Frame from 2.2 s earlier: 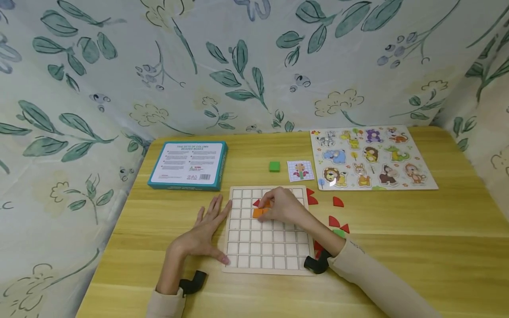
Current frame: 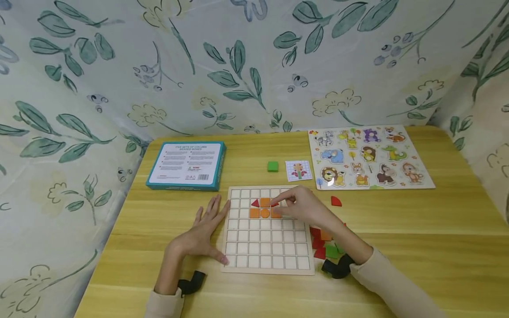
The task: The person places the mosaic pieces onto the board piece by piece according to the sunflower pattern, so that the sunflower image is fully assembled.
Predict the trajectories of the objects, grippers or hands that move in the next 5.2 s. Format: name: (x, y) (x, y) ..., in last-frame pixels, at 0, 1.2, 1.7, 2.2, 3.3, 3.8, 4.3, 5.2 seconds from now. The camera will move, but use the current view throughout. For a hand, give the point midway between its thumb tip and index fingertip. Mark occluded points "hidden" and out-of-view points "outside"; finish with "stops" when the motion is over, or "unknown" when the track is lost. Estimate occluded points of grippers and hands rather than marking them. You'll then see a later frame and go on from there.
red triangle tile: hidden (308, 192) (308, 194) (310, 198) (314, 203) (315, 204) (290, 214) (277, 223)
red quarter-circle tile: (311, 201) (311, 201) (312, 204) (317, 208) hidden hidden hidden (324, 209)
right hand: (276, 209) (312, 193) (311, 196) (313, 200) (319, 207) (320, 208) (294, 218) (280, 225)

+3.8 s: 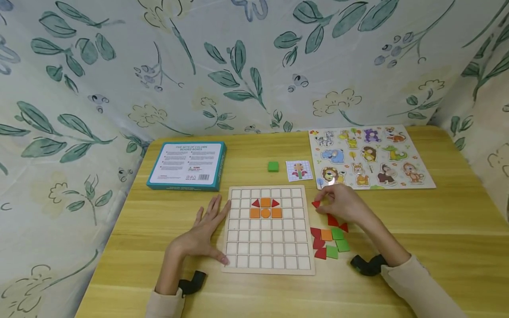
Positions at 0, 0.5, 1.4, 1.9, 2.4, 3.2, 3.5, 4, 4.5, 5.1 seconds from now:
red triangle tile: (316, 204) (291, 214) (278, 223) stops
orange square tile: (326, 235) (326, 235) (326, 235) (326, 235) (326, 235) (326, 232) (326, 227) (325, 220) (310, 216) (269, 225)
right hand: (321, 208) (295, 218) (280, 225) (278, 225) (296, 215) (329, 225) (330, 225) (331, 221) (316, 219) (275, 228)

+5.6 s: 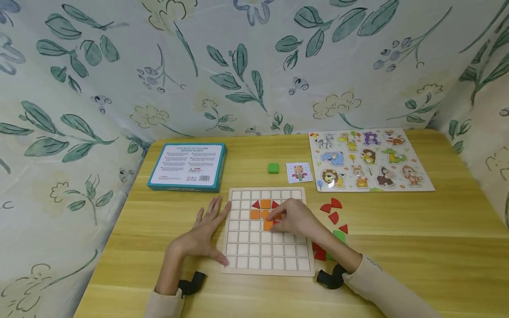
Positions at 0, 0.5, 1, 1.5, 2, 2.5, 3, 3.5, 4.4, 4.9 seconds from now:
red triangle tile: (344, 228) (344, 228) (344, 228) (344, 228) (344, 228) (344, 228) (344, 228) (344, 228) (340, 221) (338, 216)
right hand: (271, 227) (269, 227) (288, 218) (286, 225) (280, 227) (282, 225) (307, 219) (338, 219) (347, 223) (345, 218)

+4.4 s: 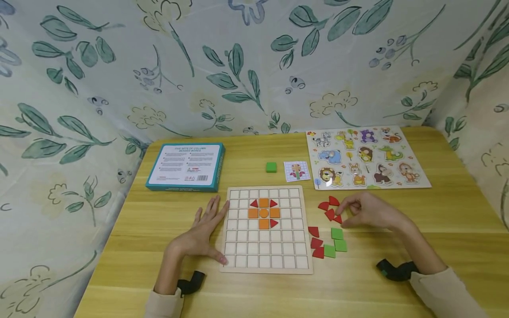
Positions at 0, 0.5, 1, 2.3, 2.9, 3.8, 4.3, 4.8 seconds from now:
red triangle tile: (337, 219) (335, 214) (277, 213) (254, 223) stops
right hand: (345, 221) (342, 216) (284, 217) (257, 227) (255, 226) (272, 217) (316, 207) (329, 207)

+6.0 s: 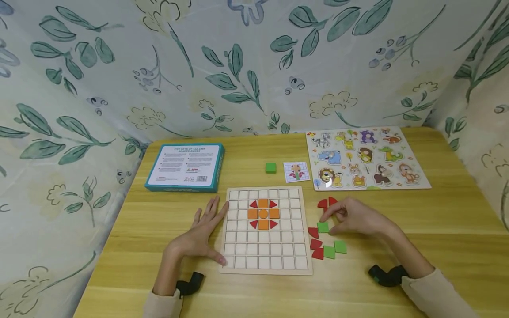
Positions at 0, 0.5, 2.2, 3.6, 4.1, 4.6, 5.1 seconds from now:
green square tile: (323, 227) (323, 229) (266, 237) stops
green square tile: (340, 246) (340, 246) (340, 246) (340, 246) (336, 244) (326, 233) (326, 230)
right hand: (331, 230) (329, 232) (270, 240) (306, 235) (342, 244) (333, 234) (332, 231)

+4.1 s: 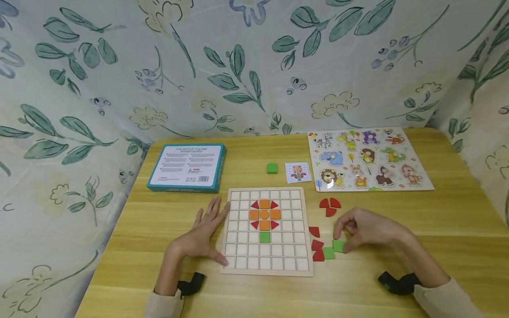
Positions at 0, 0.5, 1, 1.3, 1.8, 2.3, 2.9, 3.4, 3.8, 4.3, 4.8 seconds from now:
green square tile: (338, 246) (328, 234) (328, 231) (306, 226) (266, 251) stops
right hand: (344, 246) (334, 235) (334, 232) (312, 230) (273, 253) (268, 253) (265, 253) (279, 241) (319, 218) (332, 207) (325, 209)

